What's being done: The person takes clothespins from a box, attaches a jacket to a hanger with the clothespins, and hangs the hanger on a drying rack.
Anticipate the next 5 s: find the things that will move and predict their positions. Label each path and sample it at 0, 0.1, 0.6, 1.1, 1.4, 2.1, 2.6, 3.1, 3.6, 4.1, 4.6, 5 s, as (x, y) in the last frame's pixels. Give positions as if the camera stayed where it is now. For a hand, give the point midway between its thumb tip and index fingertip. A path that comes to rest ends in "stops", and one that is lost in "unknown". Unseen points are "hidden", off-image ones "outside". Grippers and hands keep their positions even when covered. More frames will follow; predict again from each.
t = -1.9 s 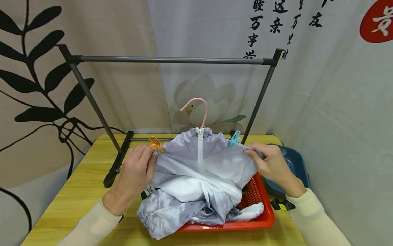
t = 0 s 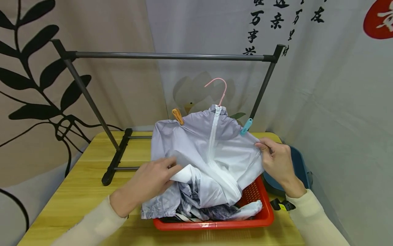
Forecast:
lavender jacket pinned on a pink hanger: (208, 159) (207, 157) (210, 154) (209, 155) (210, 157) (213, 157) (214, 156) (215, 148) (214, 138) (211, 136) (212, 133) (217, 133)
left hand: (173, 176) (172, 170) (176, 165) (199, 191) (207, 197) (211, 188) (207, 182) (200, 163) (186, 153) (177, 147) (175, 149) (182, 153)
right hand: (253, 144) (254, 143) (254, 142) (253, 143) (250, 145) (249, 148) (251, 148) (255, 145) (257, 142) (255, 142) (256, 140) (262, 139)

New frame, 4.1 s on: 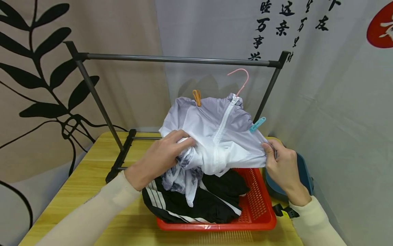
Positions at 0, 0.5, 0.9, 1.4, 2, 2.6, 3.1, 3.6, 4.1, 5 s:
lavender jacket pinned on a pink hanger: (216, 138) (216, 136) (221, 135) (224, 136) (228, 129) (230, 115) (229, 118) (230, 122) (231, 115) (232, 117)
left hand: (182, 148) (180, 150) (186, 155) (188, 162) (200, 153) (203, 130) (213, 146) (219, 162) (206, 134) (200, 135)
right hand: (259, 145) (260, 144) (266, 143) (273, 142) (274, 139) (271, 123) (271, 124) (273, 126) (276, 129) (272, 132)

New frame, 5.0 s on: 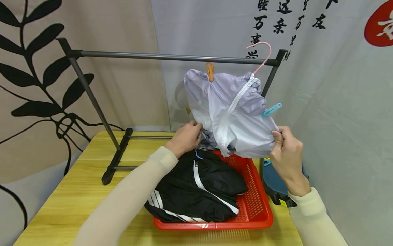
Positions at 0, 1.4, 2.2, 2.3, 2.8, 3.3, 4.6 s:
lavender jacket pinned on a pink hanger: (229, 115) (231, 116) (229, 116) (229, 117) (228, 117) (227, 115) (218, 117)
left hand: (197, 134) (195, 134) (109, 110) (96, 104) (90, 98) (93, 101) (93, 102)
right hand: (269, 131) (273, 133) (271, 131) (270, 131) (269, 130) (269, 125) (250, 114)

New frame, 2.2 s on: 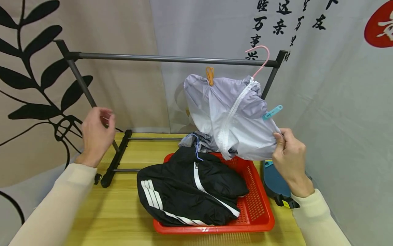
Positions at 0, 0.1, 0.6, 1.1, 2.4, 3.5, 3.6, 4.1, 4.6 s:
lavender jacket pinned on a pink hanger: (229, 118) (229, 119) (228, 119) (227, 117) (218, 118) stops
left hand: (108, 112) (95, 107) (89, 100) (91, 103) (92, 104) (92, 103) (92, 104) (93, 116) (126, 137)
right hand: (271, 133) (271, 133) (270, 131) (269, 127) (250, 115) (255, 128) (252, 132) (235, 154) (227, 161)

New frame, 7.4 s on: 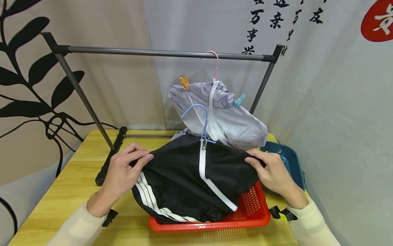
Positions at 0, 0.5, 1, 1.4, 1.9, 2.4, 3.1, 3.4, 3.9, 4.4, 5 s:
left hand: (149, 157) (150, 156) (146, 154) (155, 148) (151, 155) (150, 154) (147, 159) (147, 160) (148, 161) stops
right hand: (240, 158) (249, 155) (251, 152) (249, 153) (245, 156) (257, 151) (269, 148) (262, 156) (260, 161) (260, 165) (264, 157)

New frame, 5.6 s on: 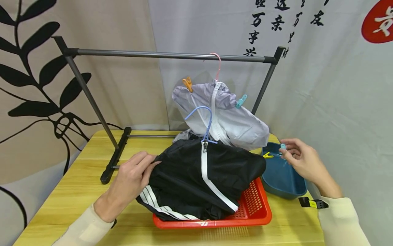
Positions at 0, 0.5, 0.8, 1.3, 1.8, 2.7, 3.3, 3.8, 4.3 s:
black striped jacket on a blue hanger: (200, 178) (199, 179) (200, 178) (199, 180) (199, 181) (200, 189) (199, 191) (197, 192) (197, 188)
light blue clothespin: (283, 150) (281, 154) (266, 159) (237, 166) (210, 164) (172, 158) (169, 159) (168, 158) (166, 156)
left hand: (154, 162) (153, 164) (155, 164) (155, 166) (156, 165) (159, 165) (161, 167) (161, 167) (160, 164)
right hand: (276, 148) (275, 150) (261, 157) (233, 165) (205, 163) (170, 158) (161, 161) (161, 159) (177, 164)

